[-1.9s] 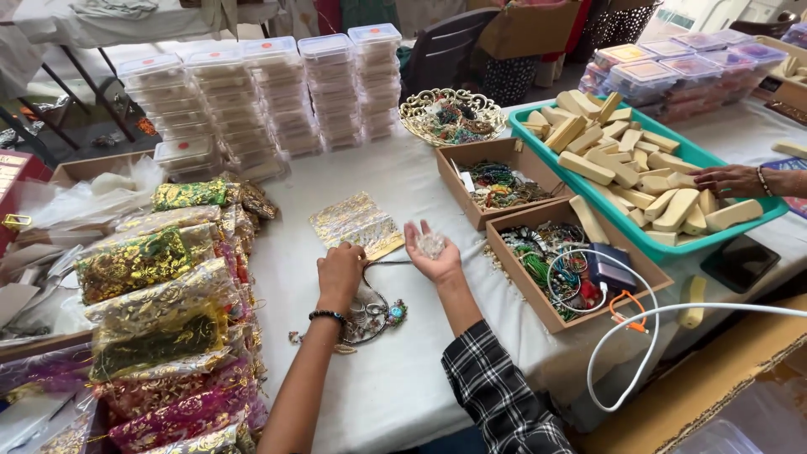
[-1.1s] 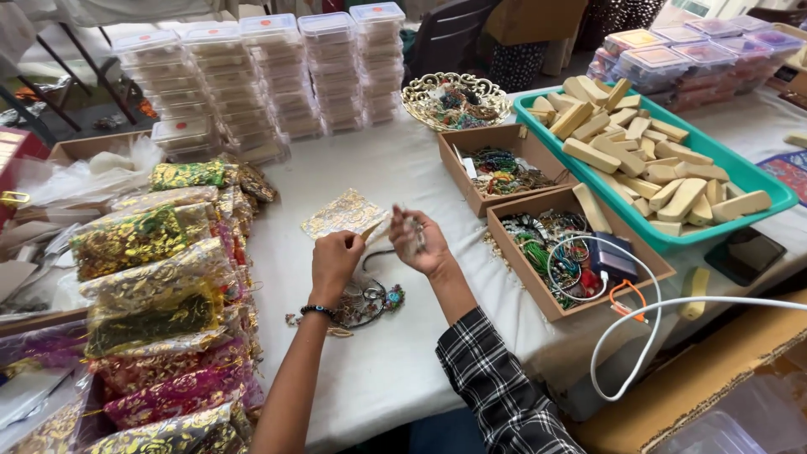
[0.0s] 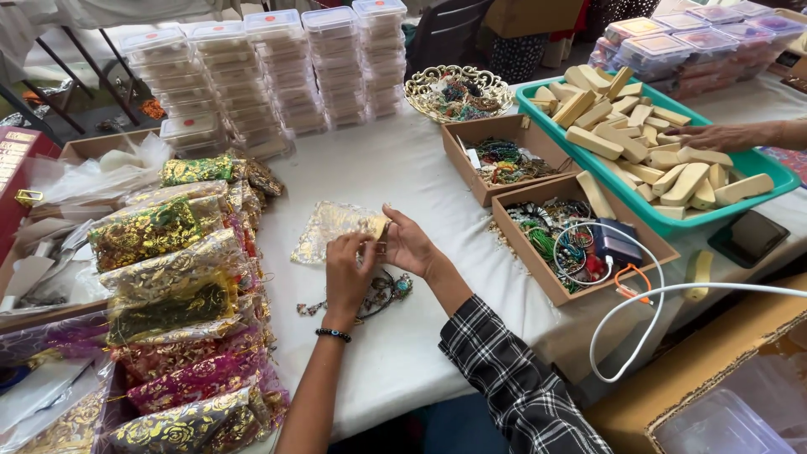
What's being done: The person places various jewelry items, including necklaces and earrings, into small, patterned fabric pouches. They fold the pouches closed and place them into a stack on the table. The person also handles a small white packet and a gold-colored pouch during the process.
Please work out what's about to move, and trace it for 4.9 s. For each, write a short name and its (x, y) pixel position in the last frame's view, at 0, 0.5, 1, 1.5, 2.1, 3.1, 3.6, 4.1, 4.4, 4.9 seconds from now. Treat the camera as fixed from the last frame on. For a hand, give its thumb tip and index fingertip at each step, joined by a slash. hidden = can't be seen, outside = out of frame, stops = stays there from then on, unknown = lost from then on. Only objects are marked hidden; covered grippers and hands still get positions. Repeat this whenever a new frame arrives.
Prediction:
white and gold patterned pouch: (335, 231) (332, 231) (360, 244) (359, 242) (377, 233) (337, 202) (351, 215) (366, 224) stops
left hand: (368, 243)/(364, 235) (352, 247)/(349, 228) (342, 231)/(349, 218) (337, 232)/(341, 213) (391, 270)/(388, 262) (369, 247)/(370, 232) (347, 228)/(344, 224) (332, 227)/(336, 222) (320, 224)/(318, 217) (325, 225)/(325, 217)
right hand: (387, 203)/(363, 227) (381, 239)/(361, 225) (366, 239)/(373, 225) (370, 244)/(373, 223) (383, 214)/(400, 180) (383, 209)/(382, 201) (389, 214)/(388, 204) (396, 203)/(396, 197) (399, 201)/(405, 191) (393, 210)/(389, 201)

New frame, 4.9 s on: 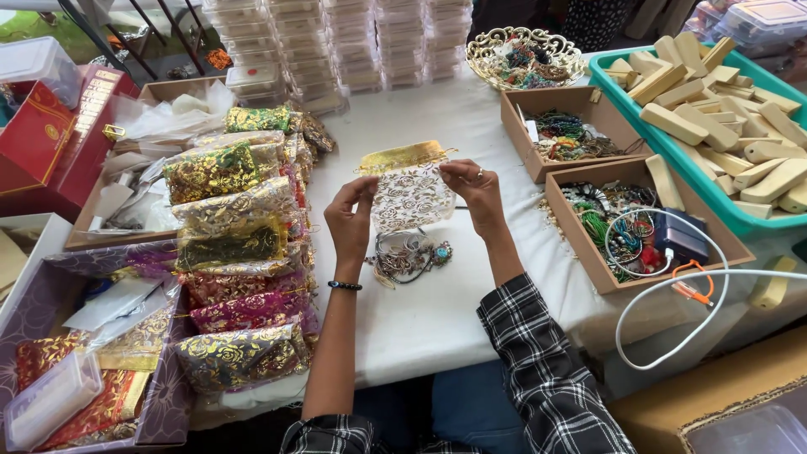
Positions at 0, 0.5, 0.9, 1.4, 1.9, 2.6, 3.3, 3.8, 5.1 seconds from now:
white and gold patterned pouch: (409, 189) (411, 193) (414, 194) (416, 201) (425, 204) (435, 200) (423, 205) (427, 204) (423, 209)
left hand: (373, 187)/(374, 179) (375, 187)/(378, 179) (375, 186)/(372, 175) (378, 183)/(376, 180) (377, 199)/(387, 191) (391, 200)/(399, 189) (385, 195)/(390, 183) (401, 206)/(403, 196) (402, 214)/(394, 192)
right hand: (444, 179)/(441, 169) (450, 181)/(450, 168) (454, 172)/(454, 160) (448, 175)/(451, 173) (459, 171)/(467, 168) (473, 166)/(474, 161) (451, 197)/(448, 189) (450, 203)/(448, 182) (446, 211)/(446, 186)

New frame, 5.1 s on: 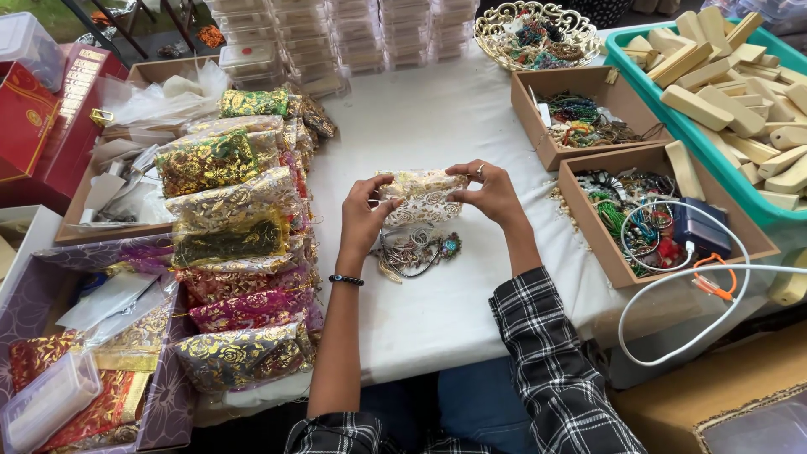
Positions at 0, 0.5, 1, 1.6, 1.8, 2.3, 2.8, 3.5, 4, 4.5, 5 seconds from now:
white and gold patterned pouch: (422, 197) (426, 202) (429, 216) (425, 219) (426, 221) (420, 212) (369, 194) (255, 273) (259, 325) hidden hidden
bunch of folded grey and magenta gold-print pouches: (246, 356) (246, 356) (246, 356) (246, 356) (246, 356) (246, 356) (246, 356) (246, 356) (246, 356) (233, 368) (206, 370)
left hand: (401, 202)/(392, 179) (390, 189)/(389, 194) (391, 205)/(397, 205) (412, 234)/(415, 215) (412, 239)/(416, 215) (396, 209)/(395, 203) (338, 173)/(330, 165) (199, 270)/(187, 258) (172, 285)/(170, 265) (178, 290)/(180, 278) (216, 380)/(185, 390)
right hand: (446, 198)/(446, 172) (460, 176)/(459, 194) (462, 195)/(455, 206) (428, 231)/(423, 212) (437, 235)/(425, 211) (444, 209)/(444, 200) (406, 187)/(399, 183) (311, 226)/(312, 207) (385, 208)/(395, 163) (283, 386)/(264, 358) (278, 357)/(264, 346)

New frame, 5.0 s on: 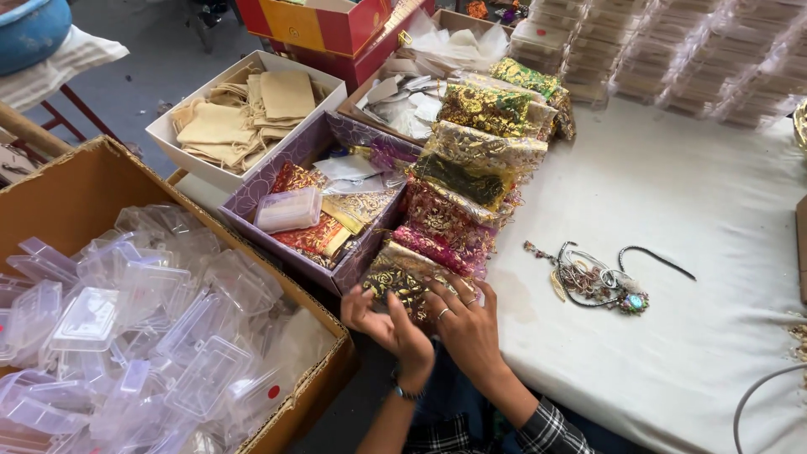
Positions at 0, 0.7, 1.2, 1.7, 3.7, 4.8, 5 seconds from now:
bunch of folded grey and magenta gold-print pouches: (406, 285) (388, 303) (388, 304) (367, 315) (548, 81) stops
small clear plastic case: (289, 209) (289, 209) (289, 209) (289, 209) (281, 209) (298, 223) (298, 223)
left hand: (393, 295)/(372, 286) (377, 321)/(379, 299) (360, 331)/(370, 306) (368, 347)/(360, 333) (334, 209)/(316, 187) (309, 177)/(318, 171) (304, 167)/(300, 158)
right hand: (434, 309)/(430, 293) (409, 306)/(411, 270) (400, 342)/(408, 286) (390, 345)/(393, 300) (578, 164)/(573, 159) (626, 247)/(621, 237) (621, 252)/(618, 241)

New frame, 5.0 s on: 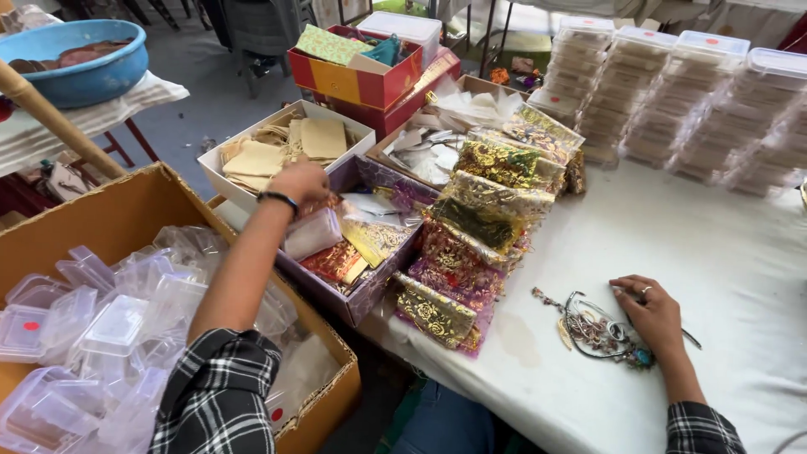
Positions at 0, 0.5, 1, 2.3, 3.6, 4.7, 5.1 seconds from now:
red and gold patterned pouch: (330, 252) (351, 202) (575, 317) (607, 240) (607, 240) (593, 250) (593, 246)
black cord necklace: (691, 338) (691, 338) (691, 338) (710, 280) (681, 296) (645, 289) (649, 286)
left hand: (327, 196)/(324, 188) (383, 176)/(372, 155) (649, 274)/(652, 265) (648, 294)/(652, 300) (641, 285)/(648, 273) (599, 276)/(600, 276) (618, 271)/(617, 265)
right hand: (618, 292)/(615, 281) (622, 297)/(619, 288) (663, 283)/(649, 277) (732, 286)/(734, 272) (656, 279)/(628, 280) (644, 295)/(630, 283) (641, 295)/(629, 284)

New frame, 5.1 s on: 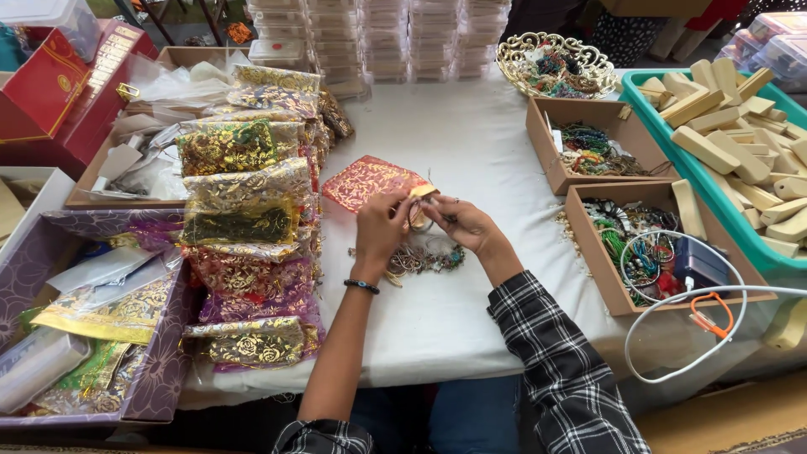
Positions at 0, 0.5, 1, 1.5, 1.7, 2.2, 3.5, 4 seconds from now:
red and gold patterned pouch: (375, 187) (388, 202) (418, 187) (422, 190) (426, 191) (417, 188) stops
turquoise pendant: (453, 256) (453, 256) (453, 256) (462, 253) (456, 216) hidden hidden hidden
beaded necklace with charms: (407, 261) (407, 261) (407, 261) (407, 261) (407, 261) (407, 261) (445, 195) (467, 145)
left hand: (404, 198)/(402, 193) (438, 214)/(436, 202) (402, 184)/(405, 174) (402, 186)/(404, 172) (409, 186)/(409, 169) (401, 185)/(400, 163) (432, 205)/(440, 184) (432, 211)/(442, 189)
right hand: (434, 206)/(424, 201) (427, 213)/(417, 204) (419, 182)/(406, 173) (458, 268)/(465, 248) (465, 227)/(464, 212) (447, 224)/(445, 211) (481, 165)/(469, 149) (513, 91)/(506, 72)

